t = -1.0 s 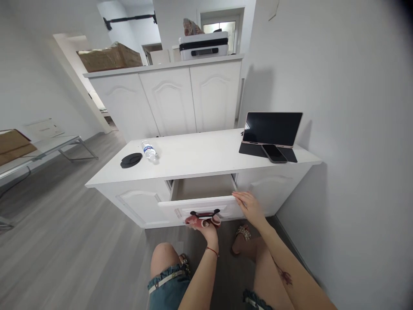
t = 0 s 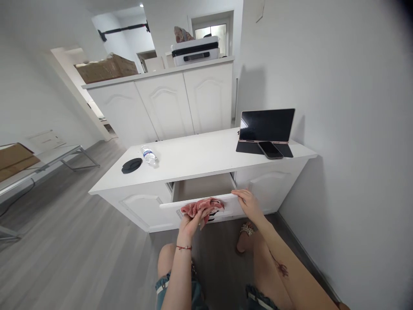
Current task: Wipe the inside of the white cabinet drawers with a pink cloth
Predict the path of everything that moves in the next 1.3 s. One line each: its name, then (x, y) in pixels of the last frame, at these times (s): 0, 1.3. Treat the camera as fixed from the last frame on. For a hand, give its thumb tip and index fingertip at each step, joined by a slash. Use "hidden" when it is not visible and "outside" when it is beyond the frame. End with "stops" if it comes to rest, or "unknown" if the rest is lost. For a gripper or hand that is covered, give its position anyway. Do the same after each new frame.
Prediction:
right hand: (238, 196)/(230, 193) (224, 189)/(222, 186)

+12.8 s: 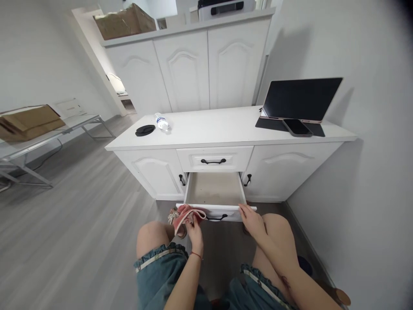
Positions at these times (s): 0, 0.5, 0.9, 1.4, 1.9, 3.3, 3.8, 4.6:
pink patterned cloth: (188, 216) (207, 219) (224, 221) (243, 223) (227, 222) (207, 221) (225, 220) (185, 206)

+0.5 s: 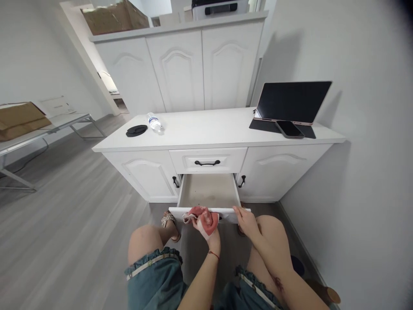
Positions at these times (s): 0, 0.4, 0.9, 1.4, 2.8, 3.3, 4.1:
pink patterned cloth: (201, 222) (218, 224) (238, 226) (222, 225) (201, 224) (219, 224) (178, 210)

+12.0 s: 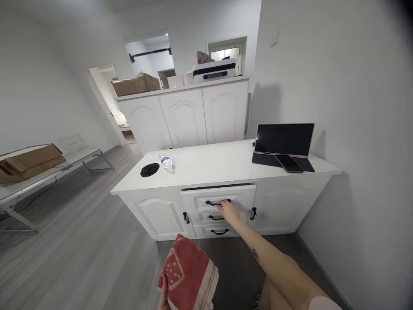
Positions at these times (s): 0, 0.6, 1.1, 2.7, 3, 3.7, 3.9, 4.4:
pink patterned cloth: (188, 274) (181, 270) (178, 211) (208, 202) (216, 203) (237, 207) (241, 218) (223, 220)
white drawer with black handle: (218, 198) (220, 208) (222, 216) (225, 224) stops
left hand: (166, 281)/(173, 266) (164, 269)/(172, 261) (170, 208)/(174, 202) (216, 215)/(212, 206) unknown
right hand: (218, 205)/(218, 205) (222, 217)/(220, 217) (225, 232)/(223, 233) (230, 253)/(225, 254) stops

